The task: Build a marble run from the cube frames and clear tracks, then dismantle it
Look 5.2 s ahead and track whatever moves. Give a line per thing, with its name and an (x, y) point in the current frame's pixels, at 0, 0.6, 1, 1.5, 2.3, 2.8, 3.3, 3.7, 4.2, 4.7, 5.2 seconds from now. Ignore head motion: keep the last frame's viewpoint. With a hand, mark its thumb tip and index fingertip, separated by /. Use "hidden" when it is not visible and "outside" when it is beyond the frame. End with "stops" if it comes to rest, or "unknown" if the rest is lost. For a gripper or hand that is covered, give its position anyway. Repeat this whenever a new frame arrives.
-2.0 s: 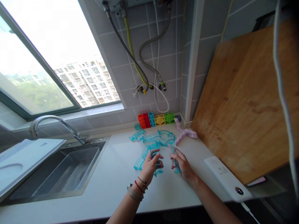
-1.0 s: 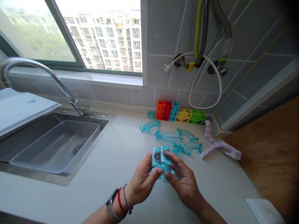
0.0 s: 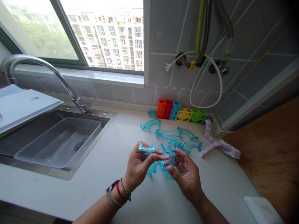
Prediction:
clear blue straight track half: (147, 149) (149, 146) (155, 160) (159, 163) (160, 170) (157, 167) stops
clear blue straight track half: (172, 157) (177, 153) (175, 157) (169, 163) (167, 171) (165, 168) stops
left hand: (156, 155)/(148, 153) (152, 149)/(150, 133) (153, 152)/(161, 143) (160, 158)/(161, 142) (163, 163)/(163, 148) (158, 156)/(164, 149) (157, 156)/(163, 148) (156, 153)/(162, 147) (156, 153)/(163, 149) (158, 153)/(164, 148) (159, 153)/(165, 148)
right hand: (169, 167)/(173, 151) (172, 163)/(177, 150) (171, 162)/(177, 151) (167, 166)/(171, 154) (166, 169)/(166, 157) (166, 168)/(164, 158) stops

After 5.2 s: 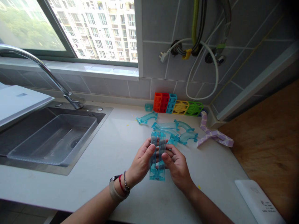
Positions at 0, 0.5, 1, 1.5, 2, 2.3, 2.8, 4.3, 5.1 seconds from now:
clear blue straight track half: (154, 157) (154, 156) (122, 131) (120, 128) hidden hidden hidden hidden (118, 128)
clear blue straight track half: (161, 157) (161, 157) (125, 134) (123, 131) hidden hidden hidden hidden (120, 132)
clear blue curved track half: (147, 118) (147, 118) (147, 118) (147, 118) (147, 118) (150, 115) (150, 114) (148, 124) (158, 144)
long clear blue straight tube: hidden hidden hidden hidden (175, 150) (175, 150) (175, 150) (175, 150) (167, 154)
left hand: (155, 144)/(161, 140) (154, 144)/(160, 139) (133, 128)/(128, 123) (128, 126)/(124, 120) (147, 117)/(145, 113) (150, 120)/(146, 113) (147, 117)/(147, 114) (152, 130)/(148, 124) (165, 139)/(163, 147)
right hand: (163, 154)/(160, 148) (163, 154)/(159, 148) (173, 147)/(165, 146) (166, 150)/(160, 152) (144, 190)/(140, 187) (139, 195)/(135, 190) (140, 193)/(135, 188) (161, 162)/(158, 157) (177, 147)/(167, 145)

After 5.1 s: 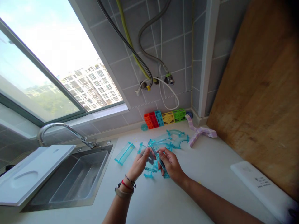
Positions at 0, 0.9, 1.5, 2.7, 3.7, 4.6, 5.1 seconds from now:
clear blue curved track half: (147, 154) (131, 153) (125, 159) (134, 161) (141, 161) (141, 160) (143, 162)
long clear blue straight tube: (160, 161) (176, 143) (189, 157) (191, 163) stops
clear blue curved track half: hidden hidden hidden (143, 154) (153, 158) (146, 158) (148, 160)
left hand: (149, 149)/(154, 156) (141, 145)/(142, 151) (130, 146)/(141, 146) (139, 149)/(150, 151) (153, 160)/(154, 149) (152, 155)/(153, 151) (153, 154)/(156, 150)
right hand: (160, 152)/(156, 153) (172, 142)/(166, 139) (185, 161)/(186, 147) (157, 156)/(154, 147) (160, 148)/(160, 149) (155, 158)/(155, 147) (156, 156)/(156, 147)

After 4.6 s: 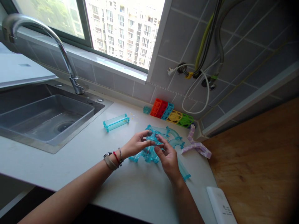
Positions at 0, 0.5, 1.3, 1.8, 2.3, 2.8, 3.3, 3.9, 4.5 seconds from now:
clear blue curved track half: (150, 143) (150, 146) (150, 146) (149, 141) (109, 142) (99, 144) (92, 145) stops
clear blue curved track half: (156, 144) (156, 146) (155, 146) (154, 142) (111, 146) (101, 148) (95, 150) stops
clear blue curved track half: (137, 157) (137, 157) (137, 157) (137, 157) (137, 157) (137, 157) (140, 149) (142, 138) (143, 137)
left hand: (156, 142)/(154, 138) (157, 142)/(158, 139) (156, 141)/(155, 137) (154, 135)/(151, 133) (116, 144)/(115, 136) (101, 150)/(101, 135) (139, 156)/(144, 142) (147, 139)/(144, 133) (150, 140)/(147, 137)
right hand: (156, 147)/(158, 135) (157, 145)/(158, 136) (156, 145)/(158, 137) (158, 144)/(157, 136) (159, 144)/(154, 142) (162, 144)/(157, 141) (148, 154)/(148, 145) (148, 159)/(146, 152) (151, 157)/(144, 144)

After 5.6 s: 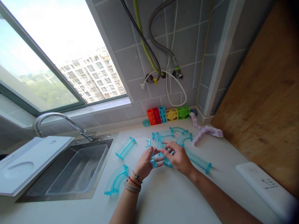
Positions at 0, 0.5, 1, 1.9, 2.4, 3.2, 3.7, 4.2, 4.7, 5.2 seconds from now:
clear blue curved track half: (114, 177) (114, 177) (114, 177) (114, 177) (114, 177) (114, 177) (114, 177) (117, 185) stops
clear blue curved track half: (117, 180) (117, 180) (117, 180) (117, 180) (117, 180) (117, 180) (117, 180) (120, 187) stops
clear blue curved track half: (151, 152) (154, 154) (155, 152) (159, 159) (150, 150) (137, 179) (128, 193) (127, 189) stops
clear blue curved track half: (164, 156) (166, 155) (163, 152) (164, 159) (154, 152) (140, 183) (131, 197) (129, 191) stops
left hand: (153, 146)/(157, 150) (156, 148)/(157, 143) (159, 151)/(157, 147) (159, 154)/(163, 150) (146, 143)/(154, 146) (142, 182)/(137, 171) (116, 179)/(117, 172) (107, 182)/(118, 173) (103, 189)/(113, 177) (115, 206)/(108, 189)
right hand: (163, 150)/(165, 153) (165, 146)/(168, 152) (162, 153)/(161, 145) (159, 159)/(162, 150) (157, 161)/(157, 158) (157, 162)/(156, 166) (152, 176)/(150, 176) (133, 188)/(129, 182) (134, 188)/(130, 177) (137, 191)/(133, 172)

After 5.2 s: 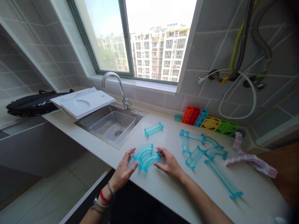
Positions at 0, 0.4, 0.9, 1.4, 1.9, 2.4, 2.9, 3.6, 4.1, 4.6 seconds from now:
clear blue curved track half: (142, 150) (144, 149) (142, 145) (144, 148) (156, 119) (167, 112) (166, 111) (165, 111) (164, 110) (166, 110)
clear blue curved track half: (143, 153) (146, 153) (144, 148) (145, 151) (157, 122) (167, 114) (165, 113) (165, 113) (163, 112) (166, 112)
clear blue curved track half: (148, 158) (148, 158) (146, 156) (148, 155) (162, 124) (169, 117) stops
clear blue curved track half: (149, 161) (150, 162) (146, 160) (146, 157) (159, 127) (167, 119) stops
left hand: (138, 164)/(135, 150) (151, 168)/(147, 153) (143, 164)/(145, 143) (139, 159)/(151, 142) (153, 128)/(162, 114) (164, 116)/(169, 112) (163, 111)/(164, 110) (159, 110)/(162, 109) (158, 111)/(158, 110) (162, 119)/(163, 118)
right hand: (155, 165)/(156, 150) (155, 163)/(157, 148) (159, 157)/(160, 146) (161, 151)/(160, 146) (161, 151)/(159, 146) (164, 149)/(162, 144) stops

